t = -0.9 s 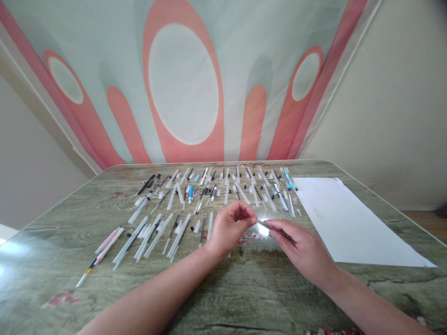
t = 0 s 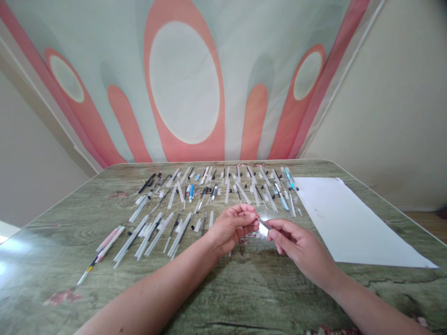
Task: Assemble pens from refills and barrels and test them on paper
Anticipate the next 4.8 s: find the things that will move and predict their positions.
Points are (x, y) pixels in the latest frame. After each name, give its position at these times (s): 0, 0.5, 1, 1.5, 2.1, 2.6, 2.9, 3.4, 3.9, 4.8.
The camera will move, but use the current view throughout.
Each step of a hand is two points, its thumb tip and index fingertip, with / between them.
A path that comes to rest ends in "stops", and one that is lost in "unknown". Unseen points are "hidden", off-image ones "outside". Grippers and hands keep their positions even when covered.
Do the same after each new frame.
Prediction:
translucent pen with black refill: (275, 233) (274, 232) (274, 232) (274, 233) (274, 233) (273, 232) (273, 232) (278, 229) (280, 226) (282, 223)
clear pen cap: hidden hidden hidden hidden hidden hidden hidden (238, 226) (240, 224) (245, 218)
left hand: (256, 217)/(253, 211) (257, 218)/(253, 212) (256, 219)/(253, 213) (257, 219)/(253, 213) (256, 219)/(253, 214) (256, 220)/(253, 214) (257, 220)/(253, 214) (242, 213)/(244, 211) (242, 228)/(248, 229) (245, 221)/(247, 215)
right hand: (273, 233)/(264, 226) (274, 233)/(265, 227) (272, 233)/(265, 227) (272, 233)/(265, 227) (272, 233)/(264, 227) (271, 232)/(264, 227) (272, 234)/(265, 228) (275, 229)/(268, 222) (276, 227)/(270, 220) (279, 227)/(272, 217)

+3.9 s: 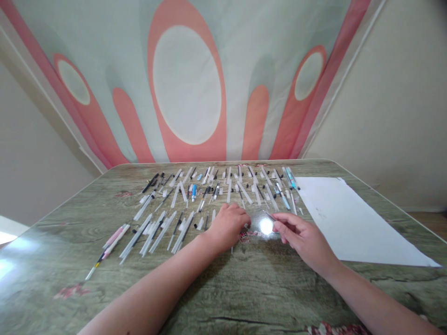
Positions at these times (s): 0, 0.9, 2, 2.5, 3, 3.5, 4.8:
translucent pen with black refill: (281, 224) (283, 221) (260, 237) (259, 239) (253, 238) (260, 223) (255, 216)
clear pen cap: (242, 221) (247, 215) (235, 237) (237, 238) (234, 224) (245, 193) (247, 194)
left hand: (244, 226)/(250, 228) (247, 218)/(249, 213) (236, 238)/(236, 236) (237, 240)/(238, 238) (229, 212)/(249, 224) (244, 185)/(254, 198) (243, 186)/(260, 198)
right hand: (277, 225)/(271, 218) (280, 225)/(274, 215) (269, 244)/(260, 235) (268, 247)/(258, 237) (260, 244)/(256, 247) (261, 235)/(260, 249) (264, 232)/(261, 236)

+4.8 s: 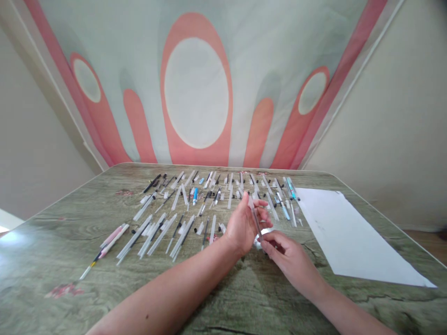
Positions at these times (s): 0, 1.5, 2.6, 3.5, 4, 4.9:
translucent pen with black refill: (257, 225) (290, 191) hidden hidden hidden hidden
frosted pen barrel: (228, 227) (228, 227) (225, 244) (228, 226) (216, 213) (210, 208)
black ink refill: (231, 245) (231, 245) (231, 245) (238, 231) (238, 241) (246, 225)
left hand: (247, 194)/(263, 207) (263, 298)/(270, 300) (228, 230)/(235, 229) (228, 222)/(228, 220) (219, 210)/(221, 212) (209, 204)/(211, 206)
right hand: (265, 242)/(262, 246) (290, 195)/(287, 196) (243, 232)/(238, 229) (224, 259)/(215, 257) (240, 242)/(246, 243) (258, 241)/(260, 245)

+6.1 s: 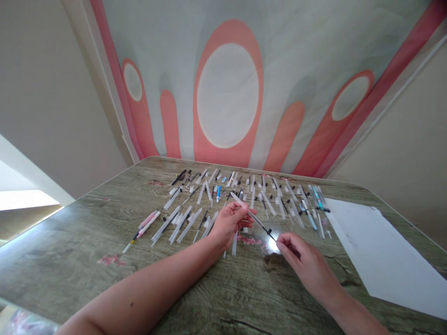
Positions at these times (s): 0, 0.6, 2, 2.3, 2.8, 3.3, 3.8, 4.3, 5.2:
frosted pen barrel: (242, 205) (258, 223) (258, 223) (259, 223) (260, 226) (244, 209) (240, 207) (250, 213) (252, 216)
left hand: (248, 206)/(248, 209) (259, 219)/(258, 222) (260, 219)/(258, 223) (260, 220)/(259, 223) (262, 222)/(260, 227) (245, 206)/(245, 210) (242, 204)/(240, 208) (249, 210)/(250, 212) (254, 214)/(253, 215)
right hand: (280, 246)/(280, 248) (277, 249)/(275, 241) (277, 252)/(277, 258) (277, 251)/(278, 258) (275, 252)/(279, 254) (280, 243)/(279, 243) (269, 232)/(268, 232) (275, 231)/(273, 225) (275, 234)/(275, 230)

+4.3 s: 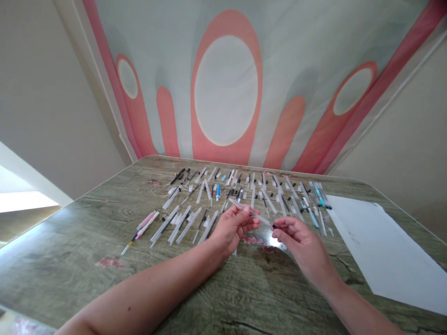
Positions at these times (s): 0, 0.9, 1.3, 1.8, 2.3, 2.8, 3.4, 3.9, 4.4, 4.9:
left hand: (249, 209)/(250, 211) (254, 213)/(254, 214) (255, 214)/(255, 215) (256, 216)/(255, 218) (256, 216)/(258, 219) (255, 215)/(255, 219) (254, 214)/(252, 217) (254, 213)/(251, 216) (257, 215)/(254, 217) (257, 216)/(254, 217)
right hand: (276, 230)/(274, 224) (276, 234)/(276, 229) (277, 233)/(278, 229) (280, 235)/(279, 234) (277, 234)/(279, 229) (277, 236)/(278, 230) (288, 227)/(285, 226) (278, 233)/(276, 230) (279, 235)/(277, 240) (279, 234)/(277, 236)

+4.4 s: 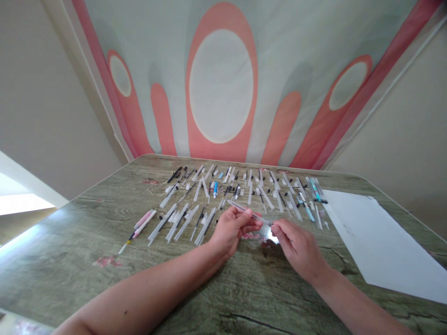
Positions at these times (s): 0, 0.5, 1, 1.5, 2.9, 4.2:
right hand: (275, 230)/(274, 235) (275, 229)/(274, 231) (272, 231)/(272, 226) (273, 231)/(271, 229) (272, 231)/(271, 226) (273, 232)/(272, 230)

